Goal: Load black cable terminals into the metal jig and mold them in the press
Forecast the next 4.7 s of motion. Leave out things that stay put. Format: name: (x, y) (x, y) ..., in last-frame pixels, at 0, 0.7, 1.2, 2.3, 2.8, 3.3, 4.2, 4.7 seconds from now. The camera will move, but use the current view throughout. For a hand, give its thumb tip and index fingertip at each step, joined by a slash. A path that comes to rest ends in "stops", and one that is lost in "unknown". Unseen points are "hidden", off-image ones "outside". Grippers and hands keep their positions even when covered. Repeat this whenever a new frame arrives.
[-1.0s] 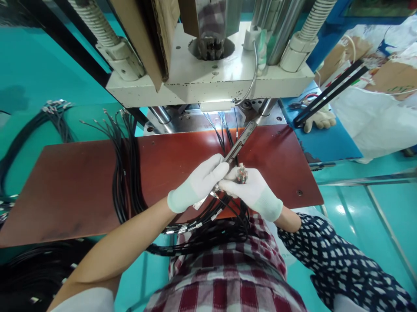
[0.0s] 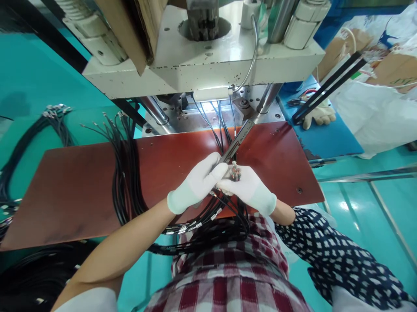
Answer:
left hand: (228, 164)/(219, 176) (220, 157)/(220, 172) (221, 160)/(225, 170) (221, 159)/(222, 173) (225, 165)/(217, 176) (221, 161)/(219, 173) (228, 170)/(221, 179) (223, 163)/(221, 176)
right hand: (216, 183)/(224, 186) (234, 170)/(229, 181) (223, 175)/(226, 175) (230, 164)/(233, 180) (232, 169)/(233, 170) (237, 177)/(236, 172) (238, 164)/(244, 175) (262, 147)/(247, 156)

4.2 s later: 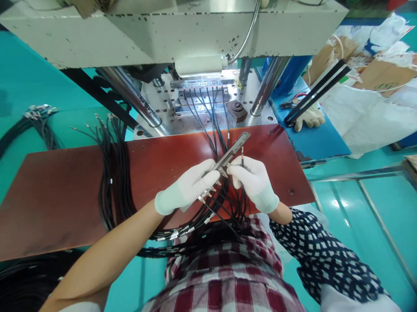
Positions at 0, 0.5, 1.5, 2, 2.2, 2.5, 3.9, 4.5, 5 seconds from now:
metal jig bar: (216, 169) (211, 167) (212, 170) (204, 175) (207, 172) (207, 171) (211, 171) (212, 170) (208, 172)
bunch of black cables with metal terminals: (237, 227) (237, 227) (236, 229) (226, 265) (239, 238) (236, 232) (234, 227) (231, 227) (226, 230)
left hand: (220, 174)/(214, 182) (215, 167)/(213, 180) (216, 170)/(211, 181) (203, 174)/(206, 188) (214, 170)/(210, 181) (213, 171)/(207, 181) stops
right hand: (230, 167)/(236, 178) (253, 150)/(239, 159) (286, 164)/(263, 166) (297, 159)/(283, 159) (272, 146)/(268, 157) (237, 160)/(243, 172) (235, 167)/(236, 165) (229, 172)/(231, 174) (224, 176)/(225, 177)

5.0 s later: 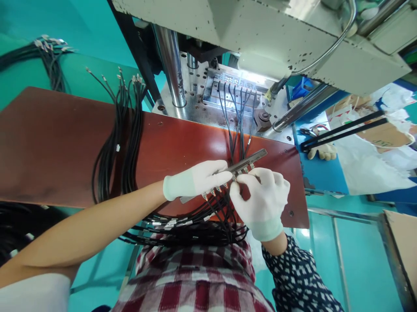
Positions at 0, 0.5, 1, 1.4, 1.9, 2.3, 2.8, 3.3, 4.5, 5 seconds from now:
metal jig bar: (227, 172) (227, 174) (229, 172) (230, 172) (230, 171) (230, 171) (229, 169) (230, 170) (225, 167) (242, 167)
bunch of black cables with metal terminals: (231, 234) (225, 235) (218, 235) (215, 236) (213, 235) (214, 234) (211, 234) (199, 235) (246, 276) (298, 270)
bunch of black cables with metal terminals: (208, 208) (208, 208) (208, 208) (208, 208) (208, 208) (208, 208) (208, 208) (208, 208) (208, 208) (218, 198)
left hand: (235, 175)/(220, 181) (233, 174)/(218, 181) (233, 173)/(217, 180) (232, 173)/(217, 179) (232, 173)/(217, 179) (231, 172)/(217, 178) (229, 170)/(216, 178) (230, 171)/(215, 177) (244, 177)/(225, 178) (263, 144)/(250, 145)
right hand: (238, 180)/(239, 181) (229, 185)/(231, 188) (223, 188)/(225, 190) (223, 189)/(223, 189) (222, 187)/(224, 192) (222, 187)/(225, 192) (222, 185)/(221, 188) (213, 195)/(212, 198) (260, 168)/(247, 159) (292, 181)/(283, 178)

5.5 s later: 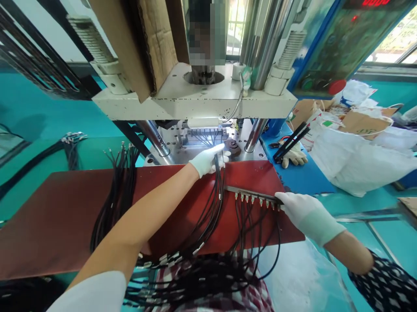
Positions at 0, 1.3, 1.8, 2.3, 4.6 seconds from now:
metal jig bar: (254, 194) hidden (221, 178) stops
metal jig bar: (205, 132) hidden hidden (206, 159) (201, 162)
bunch of black cables with metal terminals: (241, 273) hidden (230, 232) stops
bunch of black cables with metal terminals: (207, 227) (218, 202) (215, 221) (210, 257) outside
left hand: (222, 144)/(225, 153) (220, 152)/(215, 167) unknown

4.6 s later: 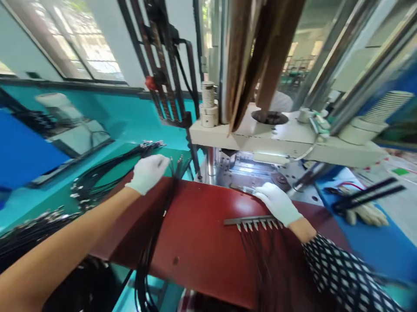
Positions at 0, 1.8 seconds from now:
metal jig bar: (254, 220) (263, 218)
metal jig bar: (248, 191) (279, 212)
bunch of black cables with metal terminals: (268, 282) outside
left hand: (171, 160)/(167, 169) (266, 224)/(261, 217)
right hand: (258, 192)/(255, 195) outside

